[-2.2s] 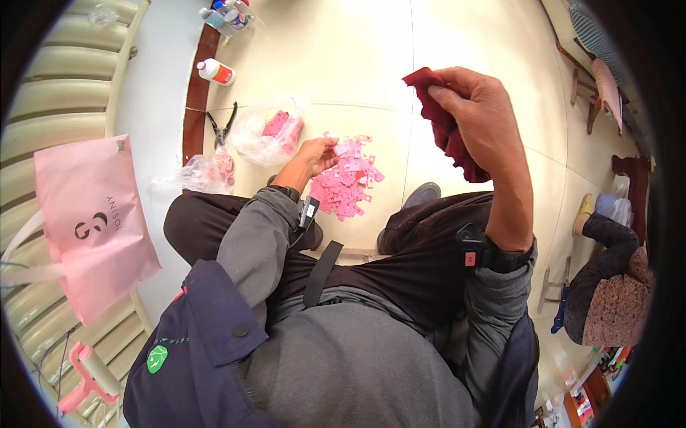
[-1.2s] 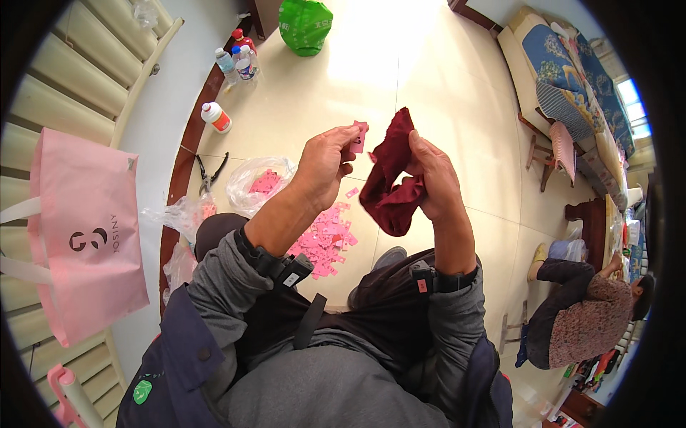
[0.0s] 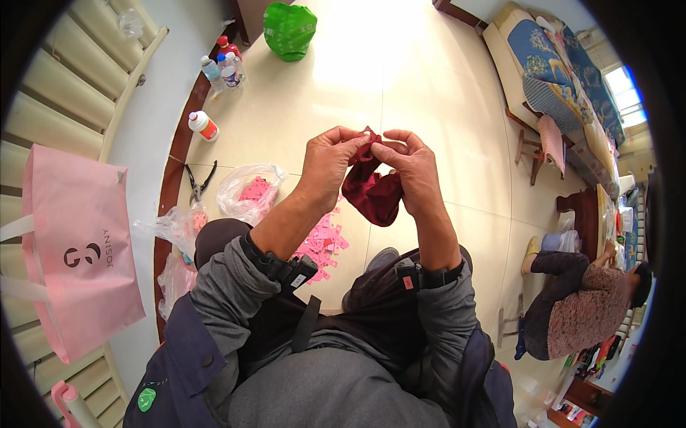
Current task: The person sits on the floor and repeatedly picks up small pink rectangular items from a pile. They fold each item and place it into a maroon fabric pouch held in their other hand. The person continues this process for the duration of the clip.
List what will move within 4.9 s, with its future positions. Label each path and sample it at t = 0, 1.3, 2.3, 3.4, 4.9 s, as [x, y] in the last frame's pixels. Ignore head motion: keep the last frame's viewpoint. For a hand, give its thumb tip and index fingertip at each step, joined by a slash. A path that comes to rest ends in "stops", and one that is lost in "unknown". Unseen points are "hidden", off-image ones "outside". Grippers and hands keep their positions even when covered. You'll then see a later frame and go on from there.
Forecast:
maroon cloth: [372, 187] [375, 196] [382, 197] [379, 184] [383, 188]
small pink plastic tag: [363, 139] hidden hidden [371, 147] [371, 157]
left hand: [365, 136]/[368, 139] [360, 138]/[362, 145] [355, 134]/[356, 142] [369, 147]/[367, 159] [371, 164]/[362, 157]
right hand: [377, 145]/[379, 133] [369, 152]/[367, 155] [367, 157]/[365, 169] [383, 140]/[376, 138] [381, 143]/[381, 145]

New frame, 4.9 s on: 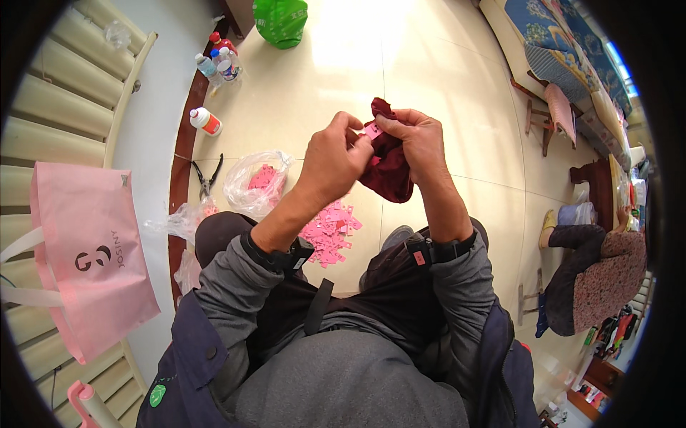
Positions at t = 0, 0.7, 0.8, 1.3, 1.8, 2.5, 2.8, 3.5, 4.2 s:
maroon cloth: [387, 163] [389, 158] [387, 162] [391, 157] [435, 164] [462, 166] [457, 165] [451, 161] [421, 175]
small pink plastic tag: [371, 132] [361, 130] [362, 131] [354, 140] hidden hidden hidden hidden hidden
left hand: [372, 138]/[362, 133] [351, 127]/[363, 131] [351, 127]/[364, 131] [343, 136]/[356, 139] [245, 166]/[248, 170] [331, 224]/[322, 212] [343, 226]/[343, 214] [333, 219]/[329, 217] [330, 166]/[324, 168]
right hand: [380, 117]/[381, 119] [390, 110]/[381, 113] [386, 111]/[375, 115] [389, 117]/[385, 113] [440, 122]/[434, 110] [473, 137]/[475, 123] [471, 143]/[473, 128] [458, 135]/[458, 121] [409, 136]/[404, 130]

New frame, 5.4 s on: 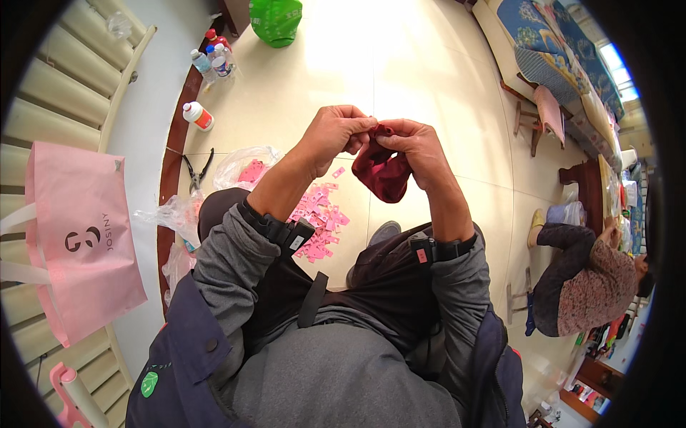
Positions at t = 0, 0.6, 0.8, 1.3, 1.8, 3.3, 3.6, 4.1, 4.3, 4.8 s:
maroon cloth: [382, 169] [388, 171] [386, 172] [385, 170] [395, 155] [397, 168] [413, 162] [416, 166] [424, 163] [440, 161]
small pink plastic tag: hidden hidden [366, 143] [374, 114] [366, 122] [350, 149] [305, 154] hidden hidden hidden
left hand: [370, 119]/[369, 127] [372, 116]/[371, 125] [373, 117]/[371, 126] [370, 118]/[376, 129] [365, 118]/[370, 129] [345, 150]/[349, 159] [296, 158]/[303, 164] [234, 169]/[238, 172] [244, 167]/[247, 170] [329, 181]/[323, 179]
right hand: [379, 132]/[376, 129] [377, 134]/[375, 136] [375, 139]/[375, 139] [381, 131]/[381, 133] [404, 109]/[390, 114] [391, 119]/[388, 118] [417, 115]/[412, 113] [420, 118]/[414, 115] [428, 117]/[423, 113] [448, 127]/[446, 125]

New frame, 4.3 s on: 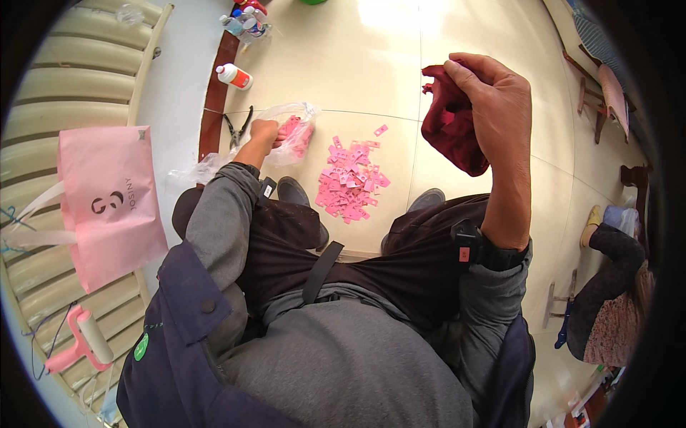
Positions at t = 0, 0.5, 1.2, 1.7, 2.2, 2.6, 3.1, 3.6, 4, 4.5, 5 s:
maroon cloth: [451, 123] [473, 121] [474, 111] [475, 103] [454, 112] [409, 110] [380, 101] [374, 113] [372, 105] [369, 104] [376, 97]
small pink plastic tag: [381, 131] [381, 131] [381, 131] [382, 129] [395, 69] [352, 69] [331, 73] [345, 88] [352, 73] [351, 64] [356, 63]
left hand: [280, 124]/[283, 127] [372, 140]/[365, 137] [380, 139]/[374, 135] [381, 139]/[374, 136] [393, 74]/[392, 75] [359, 78]/[362, 68] [347, 85]/[340, 61] [359, 93]/[355, 61] [342, 68]/[352, 65] [329, 51]/[347, 58] [343, 59]/[364, 52]
right hand: [452, 64]/[449, 61] [483, 79]/[484, 78] unknown

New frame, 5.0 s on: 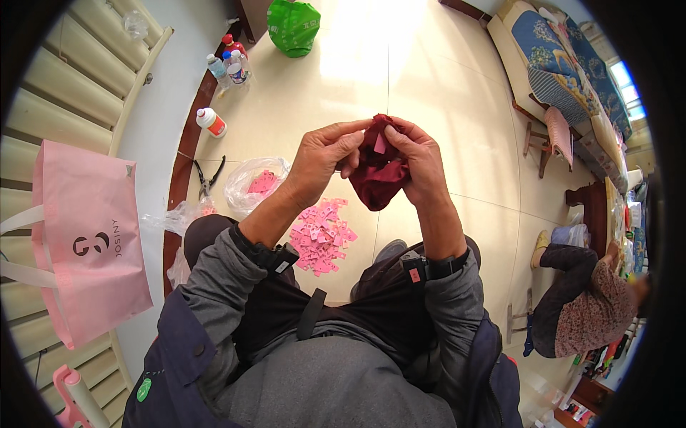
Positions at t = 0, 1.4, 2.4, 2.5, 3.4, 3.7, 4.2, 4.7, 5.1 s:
maroon cloth: [378, 168] [377, 178] [382, 178] [383, 179] [374, 187] [374, 184] [375, 181] [376, 181] [379, 184]
small pink plastic tag: [381, 143] [378, 159] [367, 155] [371, 153] [355, 155] [357, 154] [360, 154] [356, 152] [353, 151]
left hand: [357, 133]/[371, 127] [355, 134]/[363, 145] [365, 157]/[365, 166] [363, 158]/[362, 167] [354, 137]/[354, 151] [356, 151]/[357, 156] [361, 155]/[361, 163] stops
right hand: [389, 128]/[381, 120] [376, 138]/[371, 133] [380, 132]/[376, 131] [385, 129]/[380, 130] [369, 148]/[364, 141] [366, 147]/[366, 133] [365, 138]/[366, 131] [364, 144]/[366, 138] [367, 151]/[367, 143]

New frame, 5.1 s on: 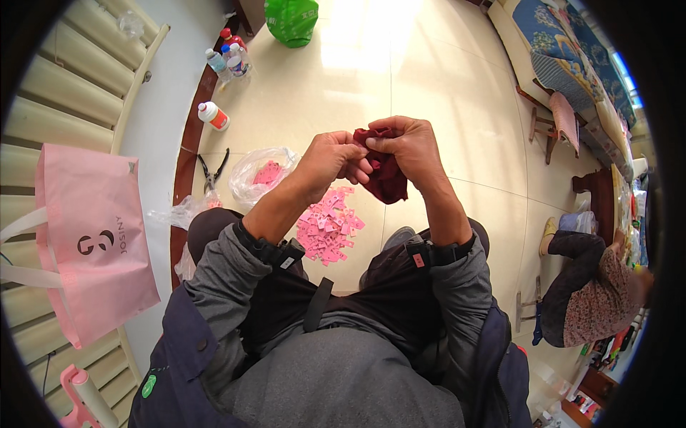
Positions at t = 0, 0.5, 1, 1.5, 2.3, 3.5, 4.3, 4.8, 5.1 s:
maroon cloth: [385, 170] [399, 153] [425, 161] [432, 168] [444, 169] [442, 168] [424, 177] [389, 166] [386, 159]
small pink plastic tag: [357, 137] [354, 136] [330, 163] hidden hidden hidden hidden hidden hidden
small pink plastic tag: hidden hidden hidden hidden hidden hidden [346, 154] [372, 126] hidden
left hand: [362, 145]/[364, 149] [347, 141]/[346, 145] [316, 170]/[316, 171] [259, 169]/[255, 176] [321, 212]/[315, 209] [323, 222]/[313, 225] [339, 156]/[334, 159] [365, 131]/[368, 137] [374, 127]/[378, 138]
right hand: [371, 137]/[371, 129] [405, 113]/[402, 106] [427, 122]/[422, 112] [435, 129]/[431, 118] [446, 142]/[445, 130] [445, 142]/[445, 128] [419, 133]/[413, 133] [396, 117]/[383, 116] [382, 122]/[384, 112]

